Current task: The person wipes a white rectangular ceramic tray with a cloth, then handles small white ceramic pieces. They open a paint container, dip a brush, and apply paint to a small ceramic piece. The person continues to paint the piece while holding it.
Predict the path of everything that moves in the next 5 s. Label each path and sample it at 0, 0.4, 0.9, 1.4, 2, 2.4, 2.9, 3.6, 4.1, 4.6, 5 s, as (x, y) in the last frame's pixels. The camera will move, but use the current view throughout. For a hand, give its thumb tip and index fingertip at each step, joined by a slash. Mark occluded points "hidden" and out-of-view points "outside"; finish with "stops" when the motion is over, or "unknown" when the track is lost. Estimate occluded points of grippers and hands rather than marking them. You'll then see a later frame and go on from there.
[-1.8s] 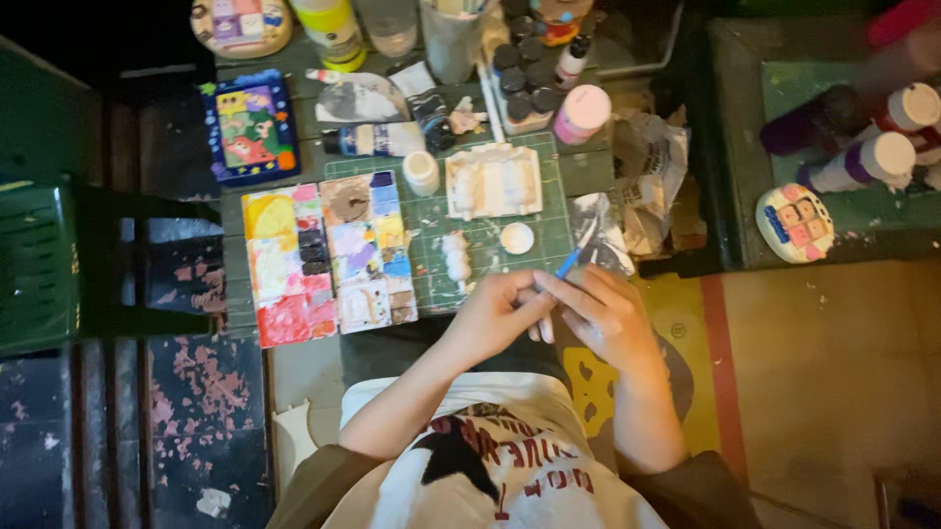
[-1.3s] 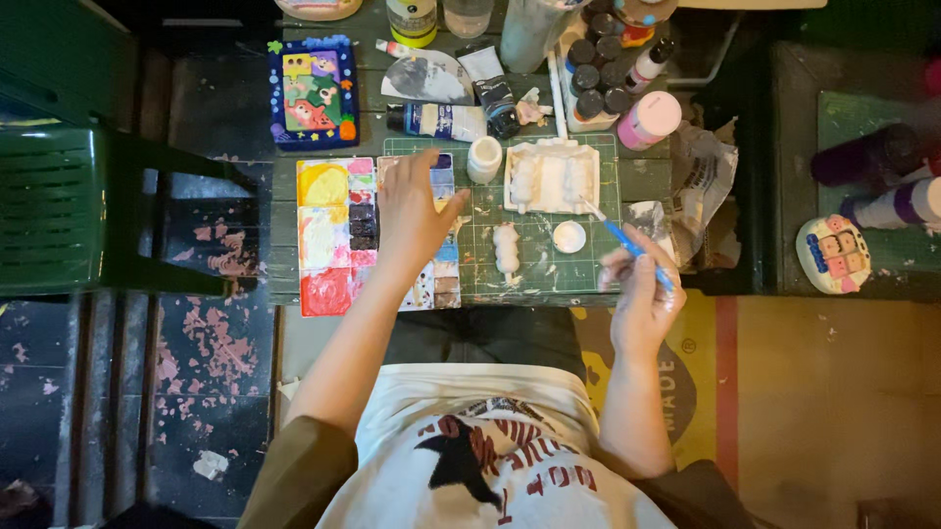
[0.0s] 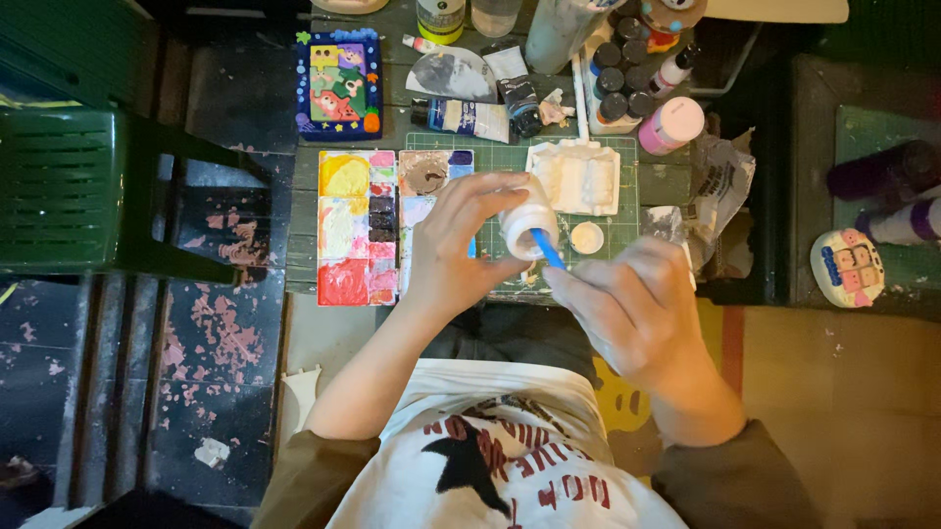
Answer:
small white paint bottle: (526, 217) (526, 223) (528, 228) (494, 220) (485, 232) (484, 233) (490, 229) (445, 222) (318, 250) (304, 269) (307, 268)
blue-handled paint tool: (547, 248) (552, 249) (562, 248) (580, 238) (478, 255) (492, 256) (502, 262) (557, 248) (496, 189) (482, 177) (483, 174)
left hand: (532, 252)/(520, 198) (527, 253)/(519, 201) (522, 253)/(518, 203) (492, 245)/(477, 199) (493, 249)/(468, 214) (488, 250)/(467, 212) (489, 247)/(473, 218) (454, 237)/(419, 210) (352, 253)/(294, 241) (339, 267)/(279, 259) (341, 270)/(283, 259)
right hand: (561, 292)/(556, 274) (562, 288)/(551, 266) (568, 279)/(563, 259) (629, 236)/(614, 237) (526, 288)/(508, 271) (523, 286)/(504, 267) (533, 289)/(516, 266) (635, 256)/(618, 249) (558, 203)/(553, 186) (526, 179)/(522, 168) (525, 178)/(523, 167)

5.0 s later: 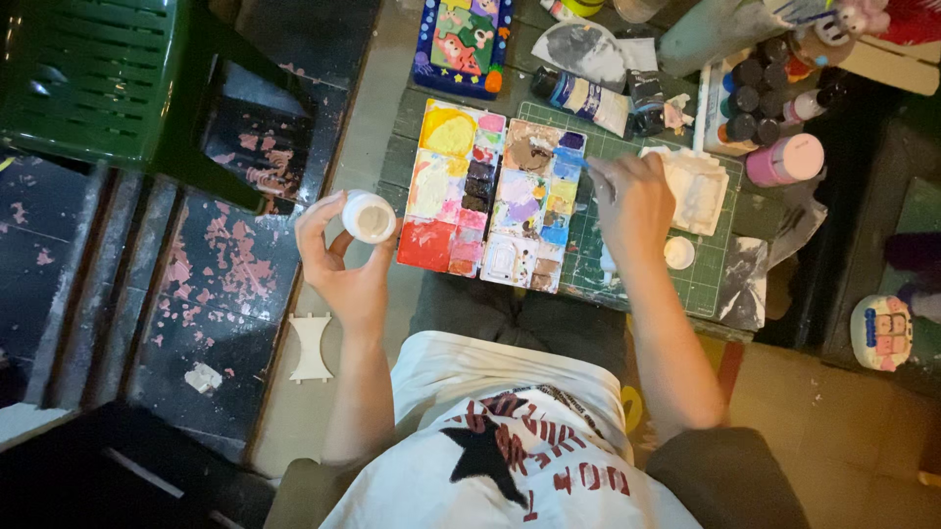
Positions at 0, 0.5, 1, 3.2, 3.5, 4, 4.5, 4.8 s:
small white paint bottle: (368, 217) (370, 219) (439, 209) (500, 202) (548, 223) (634, 225) (689, 193) (687, 160)
thin red paintbrush: hidden hidden hidden hidden outside (783, 293) (800, 279) (723, 287)
left hand: (397, 226)/(344, 202) (399, 227)/(348, 202) (460, 224)/(430, 188) (512, 226)/(497, 182) (554, 250)/(548, 204) (632, 254)/(634, 202) (688, 213)/(696, 174) (689, 186)/(684, 139)
right hand: (593, 173)/(593, 162) (595, 162)/(593, 151) (766, 234)/(775, 228) outside outside (806, 301)/(806, 308) (793, 335)/(806, 337) (713, 310)/(703, 314)

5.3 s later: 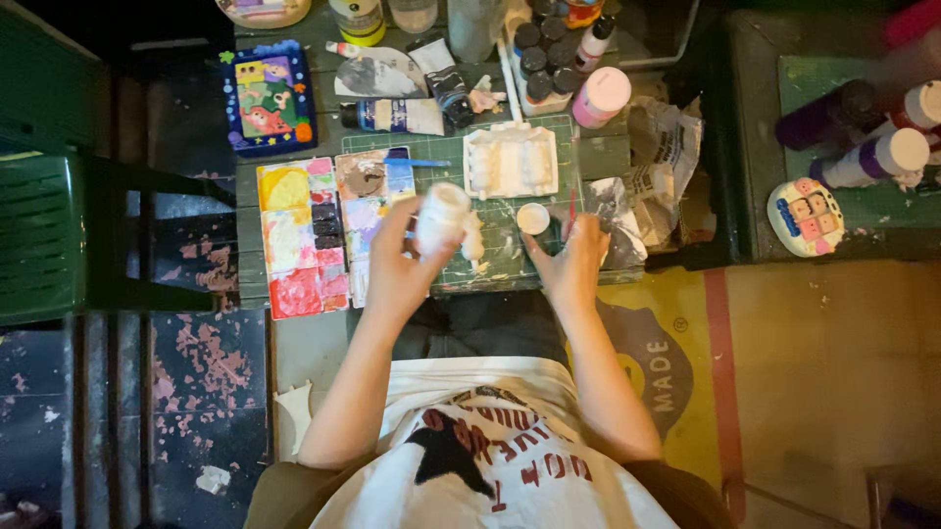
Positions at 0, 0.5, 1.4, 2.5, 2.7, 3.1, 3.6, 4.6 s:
small white paint bottle: (440, 217) (518, 252) (556, 258) (561, 234) (566, 238) (620, 155) (608, 141) (608, 141)
white bottle cap: (532, 219) (545, 243) hidden hidden hidden hidden (617, 134) (617, 134)
thin red paintbrush: (572, 215) (605, 216) (559, 186) (561, 156) (573, 168) (663, 85) (670, 135) (681, 210)
left hand: (458, 238)/(433, 202) (524, 274)/(517, 234) (548, 236)/(554, 267) (561, 259)/(553, 227) (571, 262)/(559, 251) (582, 239)/(556, 153) (550, 259)/(536, 199) (608, 232)/(584, 203)
right hand: (523, 239)/(554, 214) (556, 264)/(581, 241) (569, 211)/(575, 204) (558, 182)/(568, 189) (577, 188)/(583, 186) (620, 146)/(657, 138) (652, 129)/(663, 137) (630, 198)/(658, 209)

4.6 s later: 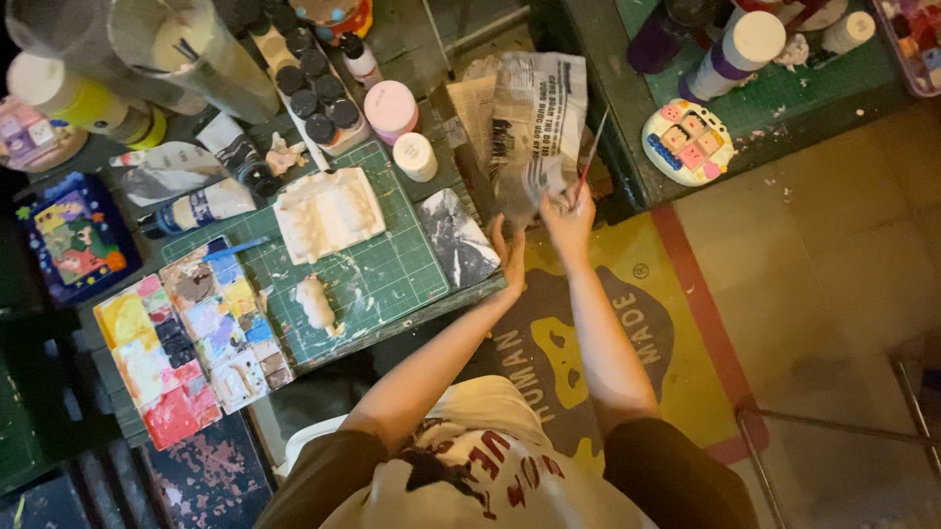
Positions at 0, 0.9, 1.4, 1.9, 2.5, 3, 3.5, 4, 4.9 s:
thin red paintbrush: (588, 162) (558, 251) (563, 268) (566, 264) (578, 231) (582, 230) (570, 199) (606, 155) (457, 314)
crumpled newspaper sheet: (532, 129) (519, 161) (522, 154) (527, 151) (530, 145) (538, 130) (519, 123) (567, 102) (513, 170)
left hand: (530, 207)/(499, 185) (523, 201)/(539, 197) (549, 210)/(557, 197) (549, 205)/(556, 196) (550, 199)/(552, 189) (560, 211)/(555, 198) (561, 215)/(558, 197) (564, 186)/(553, 167) (457, 315)/(489, 319)
right hand: (533, 168)/(565, 170) (556, 247)/(554, 276) (560, 255)/(569, 278) (569, 256)/(558, 265) (576, 234)/(570, 245) (571, 218)/(575, 202) (539, 188)/(545, 184) (672, 103)/(670, 97) (467, 271)/(461, 261)

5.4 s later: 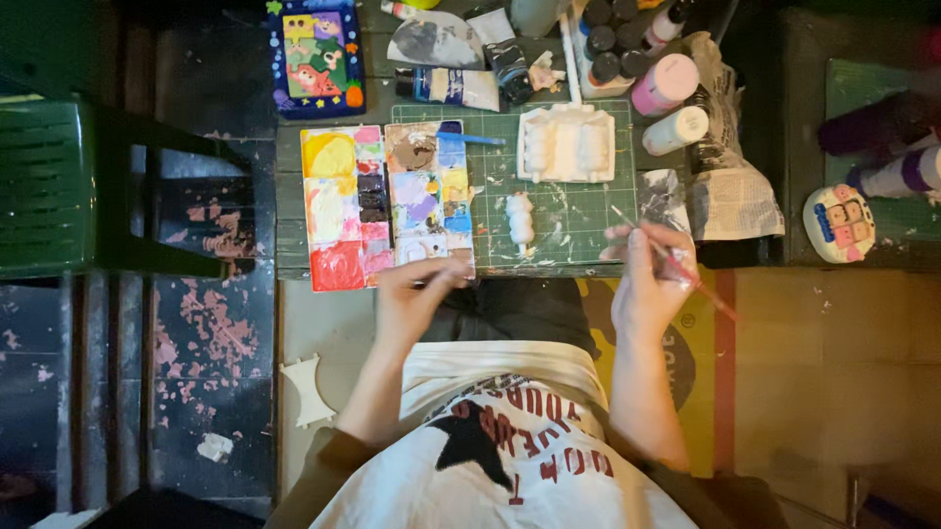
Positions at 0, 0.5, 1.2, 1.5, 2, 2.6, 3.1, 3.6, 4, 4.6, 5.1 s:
thin red paintbrush: (675, 264) (581, 295) (552, 308) (529, 311) (595, 245) (557, 167) (537, 169) (553, 168) (558, 165) (538, 167) (544, 166)
small white ceramic piece: (519, 219) (519, 219) (480, 228) (442, 231) (356, 220) (328, 234) (344, 230) stops
left hand: (455, 266)/(464, 260) (365, 245)/(348, 210) (461, 248)/(480, 220) (443, 243)/(465, 215) (381, 238)/(380, 206) (357, 250)/(357, 221) (372, 249)/(373, 219) stops
right hand: (639, 233)/(650, 226) (547, 251)/(578, 250) (496, 257)/(543, 265) (467, 274)/(515, 267) (555, 206)/(553, 196) (521, 161)/(529, 156) (507, 163)/(515, 161) (517, 164)/(525, 158) (522, 159)/(529, 155) (509, 161)/(516, 159) (512, 159)/(518, 155)

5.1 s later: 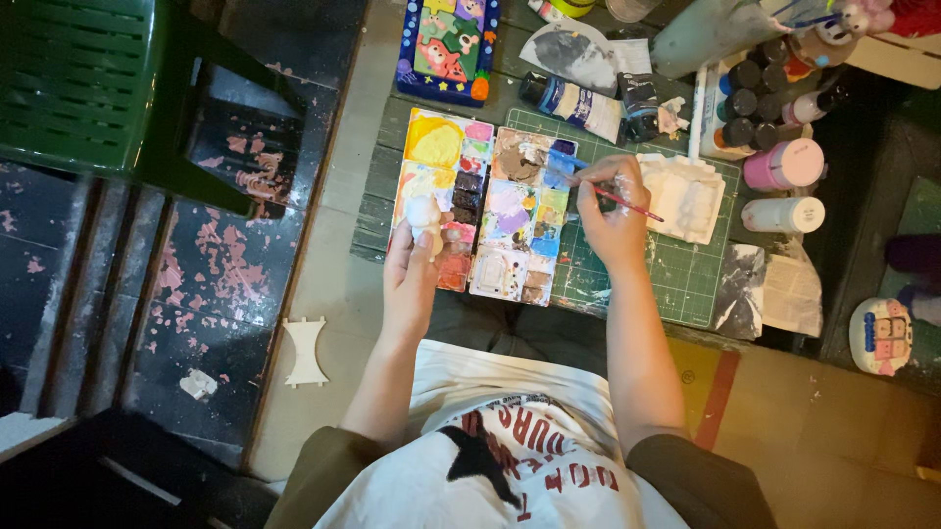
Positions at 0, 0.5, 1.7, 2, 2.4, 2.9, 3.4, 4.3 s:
thin red paintbrush: (615, 198) (620, 197) (619, 195) (601, 196) (601, 202) (597, 210) (590, 210) (603, 192)
right hand: (583, 182)/(592, 181) (587, 178)/(593, 178) (589, 177)/(597, 176) (576, 184)/(583, 181) (579, 194)/(583, 182) (579, 201)/(572, 185) (573, 203)/(566, 189) (579, 185)/(577, 180)

